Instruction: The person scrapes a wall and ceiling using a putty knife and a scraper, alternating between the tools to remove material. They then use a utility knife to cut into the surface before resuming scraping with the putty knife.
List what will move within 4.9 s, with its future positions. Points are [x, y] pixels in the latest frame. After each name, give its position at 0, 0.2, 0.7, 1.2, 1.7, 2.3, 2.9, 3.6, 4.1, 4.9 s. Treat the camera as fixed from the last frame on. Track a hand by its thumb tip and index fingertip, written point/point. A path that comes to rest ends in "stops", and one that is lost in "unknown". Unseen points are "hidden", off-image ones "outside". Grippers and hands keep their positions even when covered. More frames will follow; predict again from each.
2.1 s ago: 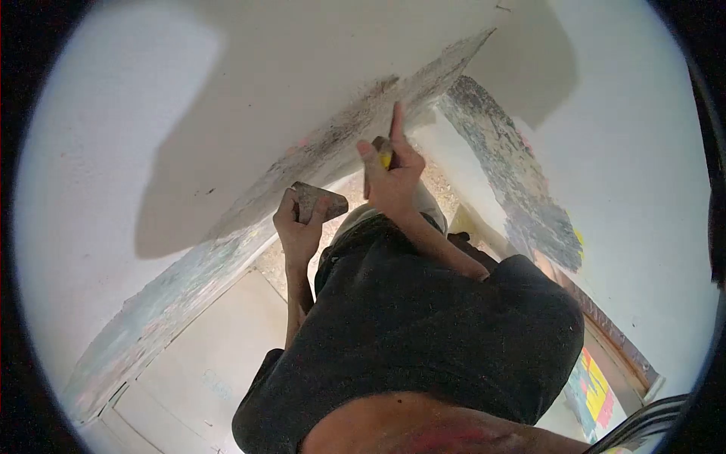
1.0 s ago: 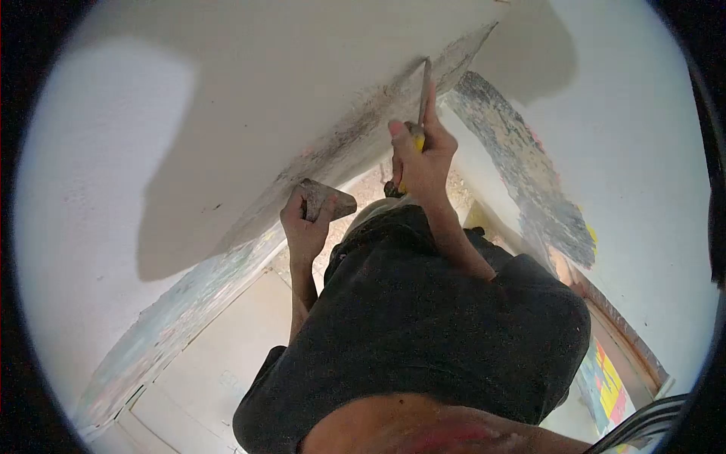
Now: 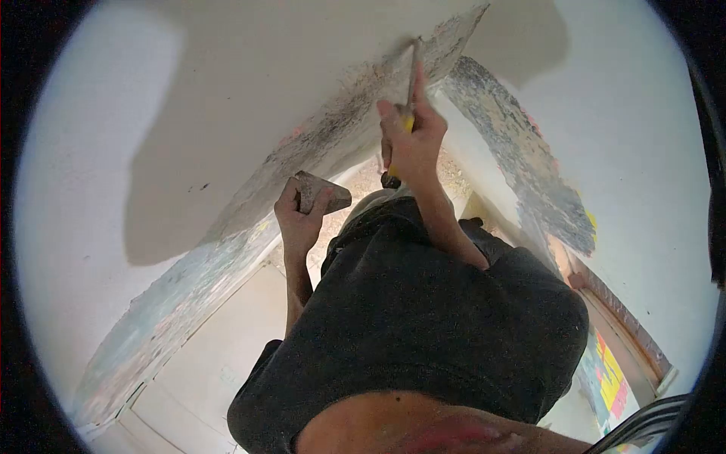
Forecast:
yellow-handled putty knife: [408, 109] [401, 113] [392, 120] [401, 118] [406, 117] [415, 103] [395, 120] [492, 60] [497, 47] [489, 32]
wide gray metal scraper: [323, 193] [321, 193] [320, 201] [323, 205] [329, 210] [330, 201] [328, 210] [327, 212] [330, 214] [322, 210]
left hand: [325, 187]/[312, 188] [324, 188]/[312, 188] [324, 196]/[311, 197] [326, 202]/[313, 206] [332, 207]/[320, 210] [332, 199]/[319, 203] [329, 206]/[317, 211] [334, 209]/[324, 207] [333, 210]/[324, 207] [325, 206]/[315, 206]
right hand: [381, 102]/[412, 64] [381, 106]/[413, 68] [370, 113]/[403, 75] [377, 111]/[406, 70] [382, 116]/[400, 82] [383, 105]/[414, 69] [362, 126]/[392, 82] [497, 94]/[455, 47] [504, 78]/[447, 40] [497, 66]/[444, 35]

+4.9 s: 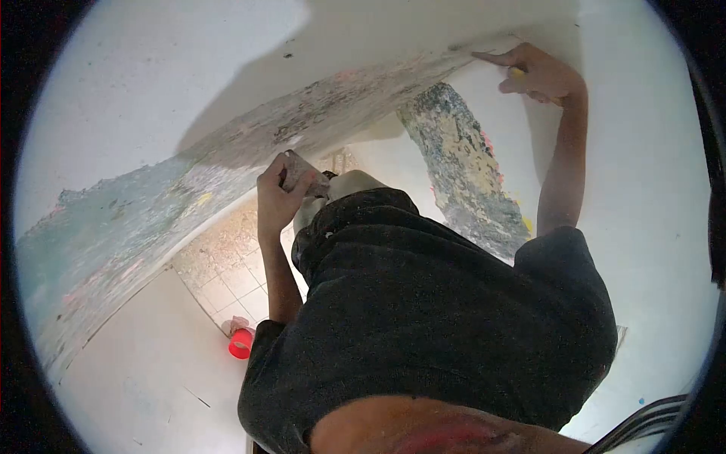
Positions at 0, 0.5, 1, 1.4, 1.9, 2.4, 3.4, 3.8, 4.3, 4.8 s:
yellow-handled putty knife: [507, 67] [500, 72] [508, 73] [498, 75] [462, 80] [492, 80] [484, 101] [487, 83] [476, 73] [496, 74]
wide gray metal scraper: [305, 176] [311, 178] [326, 175] [343, 170] [355, 170] [358, 169] [364, 154] [360, 159] [359, 152] [341, 153]
left hand: [310, 172]/[297, 170] [315, 176]/[302, 176] [331, 173]/[315, 173] [346, 169]/[332, 167] [358, 170]/[345, 170] [360, 164]/[348, 165] [368, 150]/[351, 148] [366, 157]/[351, 153] [363, 149]/[349, 148] [343, 150]/[331, 144]
right hand: [504, 89]/[474, 58] [500, 97]/[476, 63] [496, 94]/[478, 61] [495, 99]/[479, 74] [465, 100]/[450, 81] [491, 102]/[477, 82] [473, 117]/[466, 89] [475, 103]/[464, 70] [482, 98]/[464, 65] [494, 100]/[476, 64]

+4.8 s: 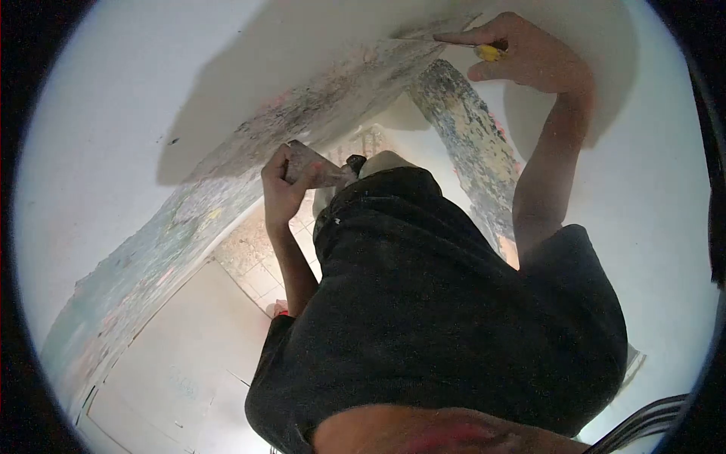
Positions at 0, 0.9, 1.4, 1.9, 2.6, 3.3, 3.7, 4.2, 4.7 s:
yellow-handled putty knife: [474, 48] [495, 45] [493, 47] [492, 52] [472, 61] [439, 93] [401, 95] [396, 85] [388, 91]
wide gray metal scraper: [315, 167] [318, 163] [321, 166] [331, 165] [343, 168] [322, 170] stops
left hand: [317, 164]/[304, 160] [320, 159]/[308, 155] [322, 162]/[307, 163] [334, 163]/[321, 151] [347, 163]/[331, 164] [323, 166]/[308, 168] [320, 166]/[303, 166] [318, 169]/[303, 168] [321, 163]/[306, 163]
right hand: [477, 83]/[445, 39] [483, 72]/[452, 32] [486, 79]/[463, 39] [484, 83]/[461, 42] [466, 83]/[437, 43] [432, 100]/[407, 106] [401, 97]/[388, 121] [398, 88]/[391, 114] [387, 93]/[380, 120]

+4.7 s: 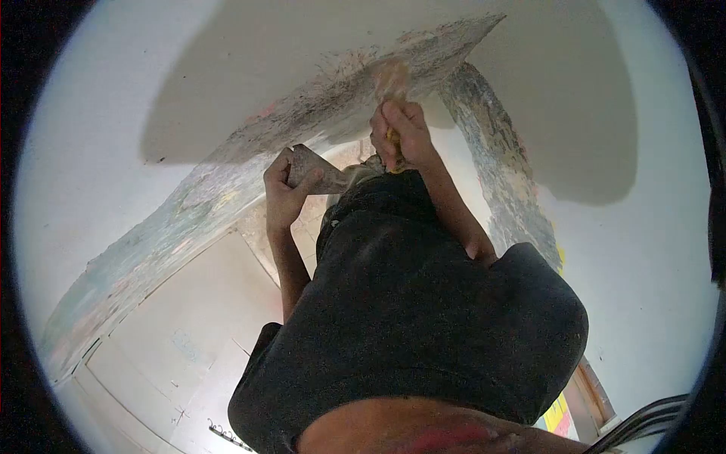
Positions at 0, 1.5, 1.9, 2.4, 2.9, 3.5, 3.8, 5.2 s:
yellow-handled putty knife: [391, 100] [407, 84] [408, 86] [405, 83] [407, 79] [408, 87] [405, 87] [411, 89]
wide gray metal scraper: [316, 171] [332, 164] [335, 162] [338, 160] [332, 158] [333, 158] [330, 158] [336, 155]
left hand: [320, 168]/[306, 166] [333, 162]/[319, 159] [337, 157]/[323, 155] [341, 156]/[326, 153] [336, 156]/[321, 153] [337, 155]/[321, 153] [334, 155]/[315, 154] [342, 155]/[324, 148]
right hand: [389, 102]/[381, 130] [406, 94]/[403, 120] [404, 91]/[405, 119] [400, 96]/[403, 123] [400, 88]/[403, 118] [402, 92]/[405, 118] [400, 93]/[401, 118] [404, 95]/[408, 121]

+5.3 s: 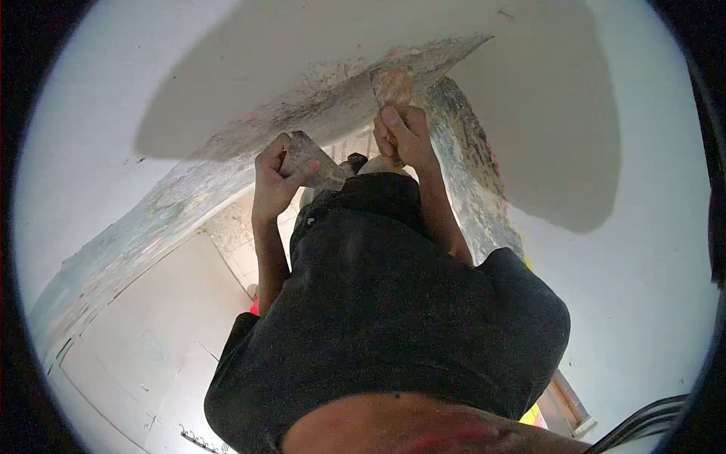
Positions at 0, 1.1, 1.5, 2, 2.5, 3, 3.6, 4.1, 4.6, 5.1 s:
yellow-handled putty knife: [392, 103] [386, 98] [391, 99] [381, 107] [383, 102] [393, 95] [397, 96] [400, 94] [397, 94] [403, 88]
wide gray metal scraper: [313, 162] [315, 161] [308, 163] [312, 162] [313, 161] [312, 171] [311, 178] [308, 178] [305, 179] [310, 176]
left hand: [318, 160]/[299, 158] [319, 162]/[303, 157] [313, 162]/[296, 159] [318, 160]/[300, 157] [317, 157]/[301, 154] [312, 170]/[296, 163] [312, 176]/[298, 167] [309, 174]/[294, 172] [306, 177]/[294, 168] [311, 173]/[297, 169]
right hand: [386, 105]/[387, 135] [378, 103]/[381, 131] [383, 105]/[386, 131] [375, 108]/[371, 135] [379, 105]/[376, 133] [383, 103]/[378, 129] [390, 102]/[391, 125] [389, 101]/[394, 126] [387, 100]/[392, 123] [395, 94]/[398, 120]

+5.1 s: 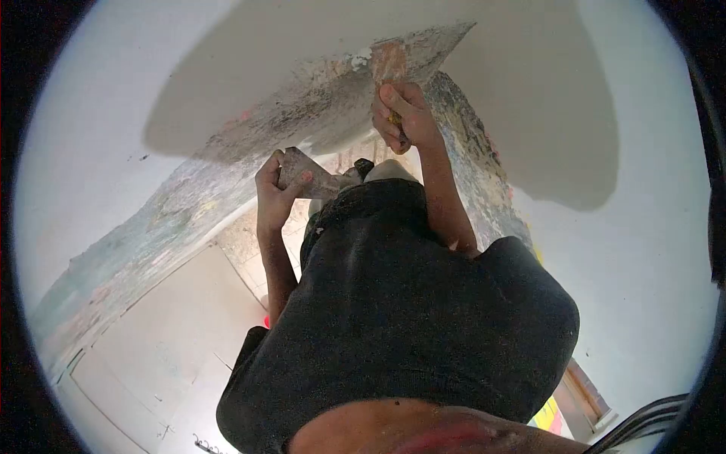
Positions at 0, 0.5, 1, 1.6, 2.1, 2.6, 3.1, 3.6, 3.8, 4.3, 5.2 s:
yellow-handled putty knife: [391, 81] [407, 71] [393, 74] [377, 87] [375, 90] [377, 88] [417, 71] [436, 74] [444, 61] [373, 103] [382, 151]
wide gray metal scraper: [310, 175] [308, 175] [311, 171] [313, 169] [315, 169] [309, 173] [308, 165] [300, 168] [295, 168] [291, 172] [331, 131]
left hand: [310, 171]/[296, 169] [304, 172]/[292, 166] [311, 170]/[298, 167] [312, 162]/[300, 158] [315, 162]/[301, 160] [309, 166]/[295, 166] [307, 160]/[293, 158] [301, 161]/[286, 160] [293, 164]/[280, 160] [290, 168]/[277, 164] [353, 185]/[358, 144]
right hand: [384, 86]/[390, 112] [401, 79]/[406, 105] [386, 83]/[393, 109] [367, 92]/[373, 116] [365, 97]/[374, 120] [370, 97]/[383, 118] [409, 80]/[413, 104] [430, 85]/[431, 77] [438, 76]/[449, 64] [355, 115]/[356, 100] [321, 154]/[333, 141]

